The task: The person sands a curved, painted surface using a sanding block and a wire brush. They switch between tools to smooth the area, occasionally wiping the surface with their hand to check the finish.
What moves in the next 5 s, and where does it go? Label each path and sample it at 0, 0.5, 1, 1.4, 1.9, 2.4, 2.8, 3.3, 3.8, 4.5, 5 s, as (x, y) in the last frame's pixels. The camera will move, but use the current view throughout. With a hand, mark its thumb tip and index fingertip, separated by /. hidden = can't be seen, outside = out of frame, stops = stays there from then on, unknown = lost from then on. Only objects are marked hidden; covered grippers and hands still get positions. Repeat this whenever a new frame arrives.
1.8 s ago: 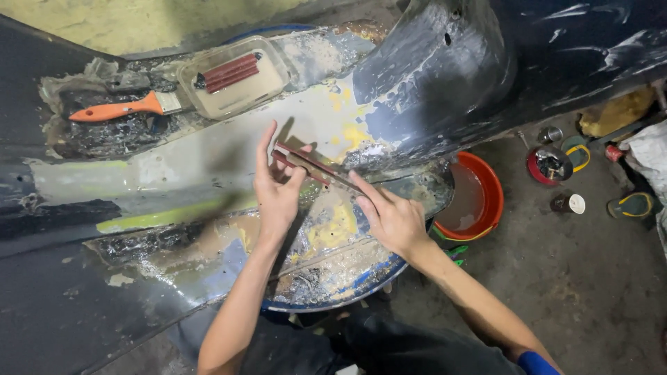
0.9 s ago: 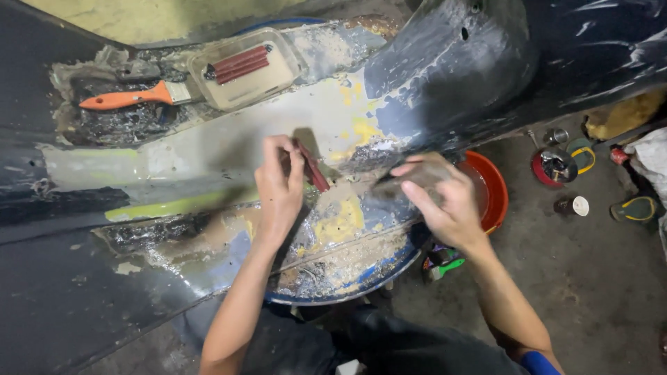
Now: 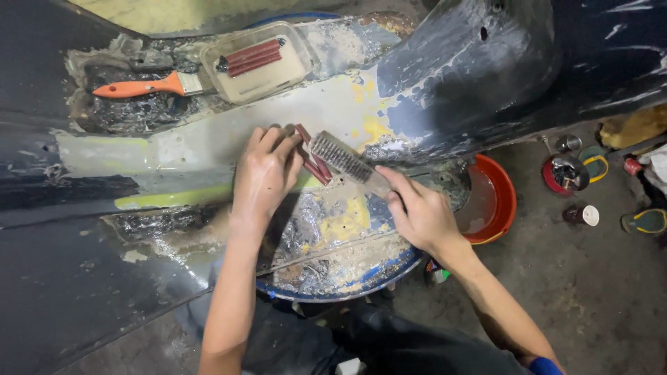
wire brush with wooden handle: (356, 170) (340, 180) (336, 181) (337, 164) (339, 150) (341, 148) (337, 153) (322, 156) stops
dark red sandpaper sheet: (313, 155) (309, 147) (318, 146) (316, 147) (314, 142) (311, 144) (309, 147) (299, 145) (297, 143) (296, 143) (304, 149)
left hand: (298, 150)/(301, 142) (299, 166)/(300, 139) (295, 161)/(305, 129) (296, 161)/(300, 119) (309, 172)/(303, 159) (323, 175)/(316, 167) (317, 174)/(315, 171) (302, 184)/(311, 172) (315, 177)/(305, 173) (307, 163)/(305, 168) (306, 159)/(291, 153)
right hand: (392, 193)/(377, 173) (371, 198)/(358, 188) (347, 199)/(343, 182) (350, 192)/(347, 167) (360, 174)/(353, 148) (361, 171)/(355, 144) (358, 173)/(348, 152) (342, 179)/(331, 158) stops

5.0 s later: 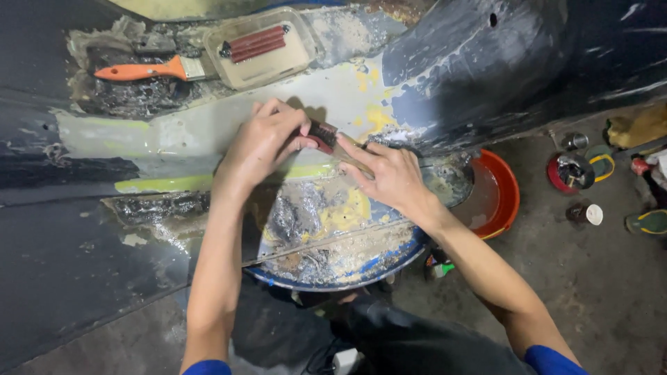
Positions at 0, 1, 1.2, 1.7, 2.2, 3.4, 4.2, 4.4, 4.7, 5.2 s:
wire brush with wooden handle: (331, 144) (322, 151) (326, 155) (325, 155) (313, 161) (313, 174) (317, 165) (323, 166) (326, 170) (330, 174)
dark red sandpaper sheet: (313, 133) (306, 132) (308, 133) (310, 138) (297, 131) (305, 140) (305, 139) (310, 139) (316, 143) (323, 145)
left hand: (314, 144)/(300, 138) (317, 172)/(308, 146) (320, 169)/(302, 157) (310, 140)/(289, 103) (318, 136)/(311, 125) (319, 143)/(321, 134) (320, 137)/(318, 133) (333, 147)/(326, 123) (341, 154)/(334, 129) (347, 156)/(342, 120)
right hand: (345, 165)/(339, 144) (333, 180)/(330, 150) (334, 180)/(331, 150) (334, 182)/(333, 150) (343, 176)/(334, 163) (358, 132)/(384, 134) (345, 130)/(371, 131) (320, 154)/(330, 119) (334, 140)/(337, 128) (331, 137)/(338, 117)

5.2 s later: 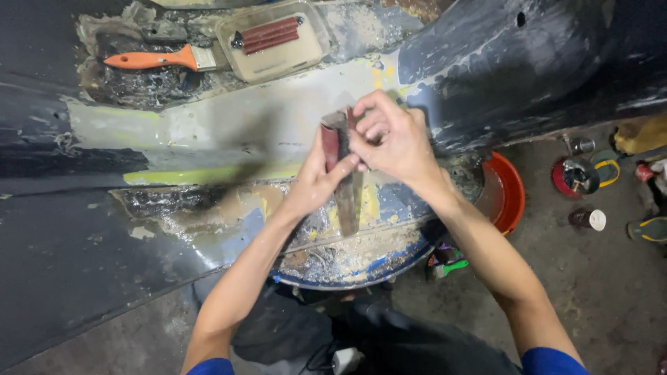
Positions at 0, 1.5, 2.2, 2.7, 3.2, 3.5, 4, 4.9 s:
wire brush with wooden handle: (343, 173) (344, 168) (348, 173) (348, 174) (350, 175) (343, 171) (321, 169) (334, 161)
dark red sandpaper sheet: (337, 143) (331, 133) (340, 139) (339, 145) (342, 147) (333, 145) (310, 155) (320, 138)
left hand: (362, 155)/(358, 118) (344, 145)/(338, 117) (348, 144)/(345, 128) (352, 144)/(348, 125) (353, 142)/(351, 131) (329, 137)/(339, 113) (286, 113)/(289, 108) (344, 129)/(301, 92)
right hand: (346, 135)/(353, 115) (365, 137)/(362, 117) (360, 131)/(358, 122) (355, 132)/(353, 132) (360, 122)/(355, 119) (372, 150)/(362, 127) (333, 197)/(335, 175) (342, 201)/(347, 181)

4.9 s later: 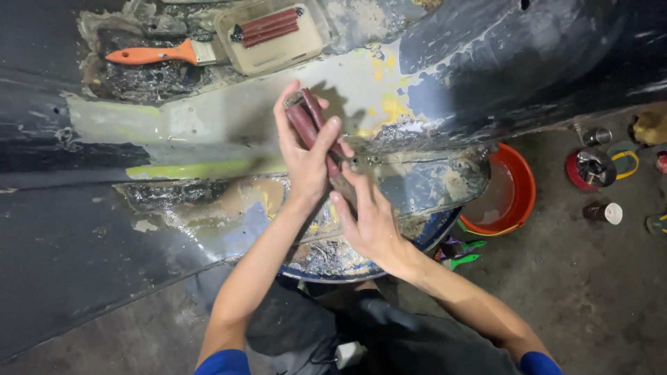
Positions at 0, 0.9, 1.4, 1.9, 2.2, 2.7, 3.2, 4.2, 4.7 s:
wire brush with wooden handle: (327, 153) (365, 172) (468, 147) (562, 111) (515, 123) (528, 110) (514, 134) (531, 116) (447, 159)
dark red sandpaper sheet: (313, 130) (350, 156) (455, 118) (563, 72) (516, 86) (530, 72) (509, 96) (532, 72) (436, 123)
left hand: (336, 120)/(292, 84) (348, 111)/(339, 132) (372, 150)/(385, 129) (372, 154)/(390, 130) (369, 159)/(390, 133) (358, 161)/(386, 130) (356, 163)/(383, 135) (351, 166)/(381, 133) (349, 168)/(377, 133)
right hand: (336, 194)/(342, 174) (372, 200)/(364, 174) (468, 171)/(466, 157) (542, 153)/(551, 159) (498, 155)/(501, 159) (515, 150)/(536, 120) (503, 165)/(521, 132) (529, 158)/(544, 118) (460, 186)/(463, 154)

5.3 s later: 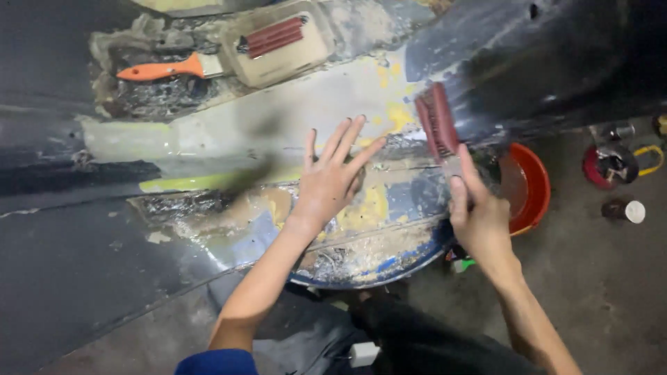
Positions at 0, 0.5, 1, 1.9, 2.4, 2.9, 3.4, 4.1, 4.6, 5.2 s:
wire brush with wooden handle: (449, 159) (518, 147) (492, 152) (420, 169) (422, 147) (416, 172) (410, 119) (402, 114) (402, 158) (374, 179)
dark red sandpaper sheet: (438, 122) (525, 94) (482, 111) (404, 134) (410, 111) (406, 135) (399, 85) (394, 82) (381, 121) (368, 147)
left hand: (357, 170)/(382, 134) (356, 169)/(386, 137) (353, 155)/(369, 132) (337, 135)/(331, 107) (339, 136)/(331, 105) (340, 140)/(330, 109) (337, 139)/(328, 109) (338, 141)/(329, 111) (339, 142)/(329, 110) (349, 148)/(349, 117)
right hand: (457, 185)/(463, 149) (514, 181)/(539, 144) (492, 193)/(501, 148) (427, 191)/(424, 155) (425, 180)/(426, 136) (408, 205)/(406, 174) (411, 148)/(400, 121) (390, 154)/(389, 116) (418, 198)/(415, 200) (347, 252)/(361, 246)

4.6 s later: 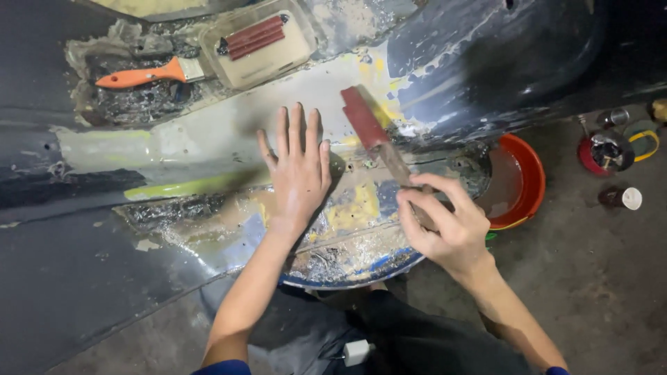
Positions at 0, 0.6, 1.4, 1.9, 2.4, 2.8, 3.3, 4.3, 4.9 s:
wire brush with wooden handle: (389, 154) (362, 178) (382, 128) (389, 177) (439, 134) (418, 150) (376, 161) (405, 143) (398, 155)
dark red sandpaper sheet: (365, 119) (354, 146) (385, 90) (387, 142) (443, 90) (420, 111) (374, 125) (402, 121) (393, 138)
left hand: (328, 143)/(316, 111) (338, 148)/(337, 117) (331, 149)/(330, 112) (331, 149)/(331, 112) (332, 147)/(331, 111) (332, 148)/(332, 112) (329, 147)/(328, 111) (323, 142)/(308, 106) (321, 144)/(308, 108)
right hand: (408, 194)/(405, 196) (339, 252)/(354, 246) (353, 187)/(372, 189) (375, 242)/(374, 230) (413, 200)/(409, 190) (393, 214)/(405, 204) (367, 218)/(369, 223) (374, 208)/(396, 197) (384, 210)/(395, 212)

